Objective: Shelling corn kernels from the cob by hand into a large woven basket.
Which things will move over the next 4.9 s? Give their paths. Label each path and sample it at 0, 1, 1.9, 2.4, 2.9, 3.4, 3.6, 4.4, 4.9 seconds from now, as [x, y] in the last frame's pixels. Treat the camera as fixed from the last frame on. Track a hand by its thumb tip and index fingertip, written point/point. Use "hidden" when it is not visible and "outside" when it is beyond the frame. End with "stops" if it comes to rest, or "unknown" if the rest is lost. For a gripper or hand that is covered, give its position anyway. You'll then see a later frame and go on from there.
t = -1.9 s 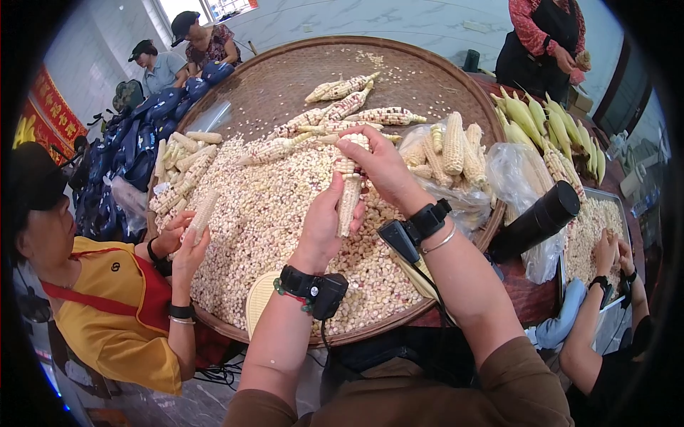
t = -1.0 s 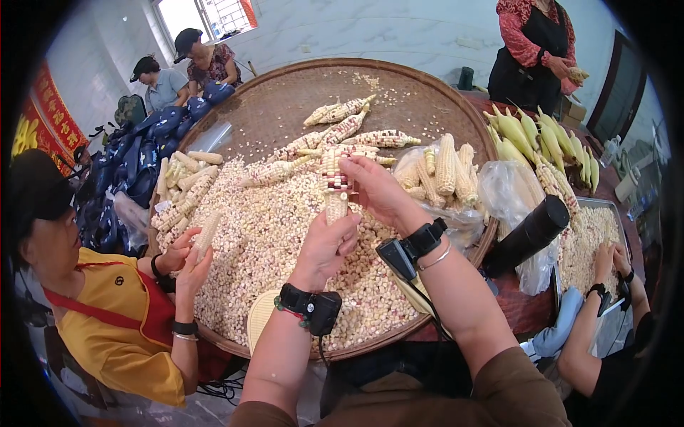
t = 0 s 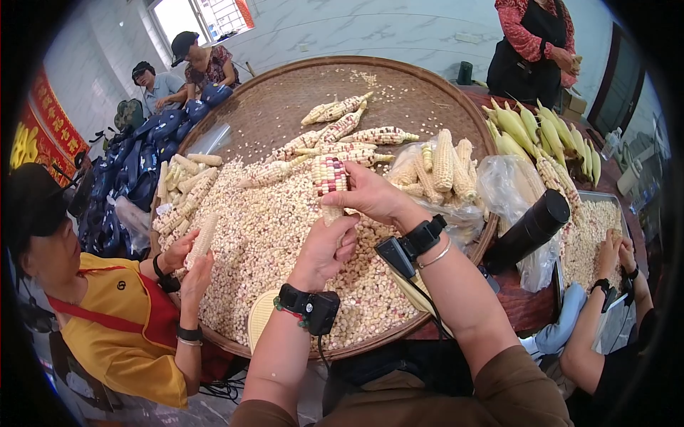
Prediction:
left hand: [354, 218]/[349, 225] [353, 219]/[355, 218] [354, 217]/[351, 216] [353, 221]/[347, 211] [357, 219]/[354, 217] [352, 219]/[340, 203] [353, 217]/[350, 208] [351, 213]/[349, 218] [346, 211]/[342, 230]
right hand: [323, 198]/[323, 176] [326, 206]/[323, 176] [324, 205]/[324, 175] [322, 197]/[325, 172] [329, 208]/[330, 167] [323, 199]/[340, 159] [326, 199]/[338, 158] [326, 189]/[331, 159] [326, 184]/[333, 160]

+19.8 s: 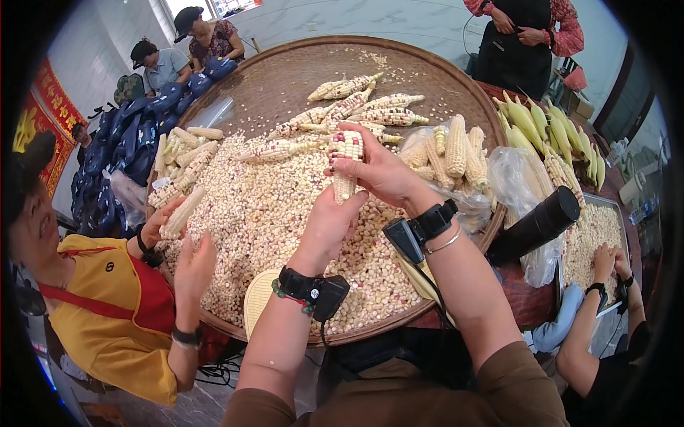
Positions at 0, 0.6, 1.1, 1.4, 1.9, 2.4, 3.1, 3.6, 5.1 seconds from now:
partly shelled white and purple corn cob: [345, 169] [344, 167] [345, 168] [337, 166] [349, 166] [356, 155] [362, 164] [358, 181] [346, 165]
left hand: [366, 195]/[358, 195] [361, 195]/[360, 194] [362, 192]/[358, 189] [355, 189]/[357, 189] [374, 195]/[362, 180] [365, 174]/[372, 183] [335, 170]/[355, 178] [348, 180]/[369, 196] [352, 184]/[350, 182]
right hand: [339, 163]/[340, 129] [340, 177]/[343, 125] [338, 168]/[344, 132] [336, 172]/[341, 134] [351, 189]/[355, 128] [352, 150]/[353, 141] [358, 142]/[361, 135] [355, 151]/[353, 154] [336, 161]/[336, 146]

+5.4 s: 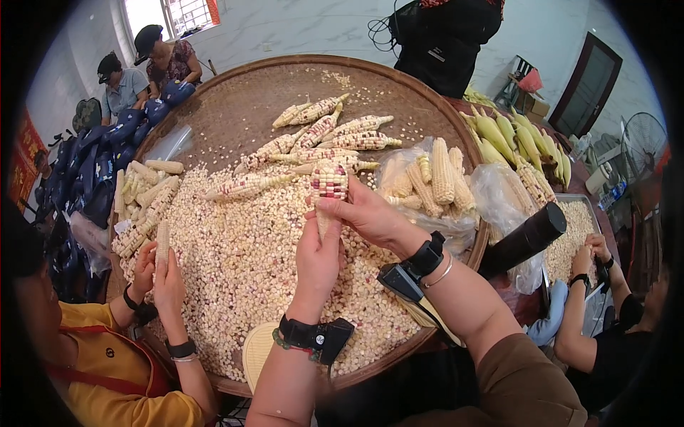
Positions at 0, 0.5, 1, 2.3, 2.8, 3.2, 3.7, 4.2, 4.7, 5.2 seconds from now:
partly shelled white and purple corn cob: [328, 200] [327, 201] [325, 203] [325, 206] [326, 205] [324, 206] [326, 209] [319, 210] [328, 208] [318, 209]
left hand: [334, 220]/[337, 219] [333, 221]/[337, 218] [331, 223]/[327, 218] [335, 227]/[322, 220] [336, 223]/[324, 215] [333, 228]/[320, 216] [342, 233]/[340, 234] [337, 229]/[334, 225] [339, 230]/[325, 217] [335, 226]/[329, 219]
right hand: [322, 202]/[315, 182] [323, 206]/[315, 181] [322, 198]/[314, 186] [316, 201]/[314, 186] [320, 206]/[314, 186] [320, 203]/[316, 188] [316, 211]/[315, 189] [318, 217]/[311, 186] [314, 210]/[319, 187] [319, 221]/[313, 181]

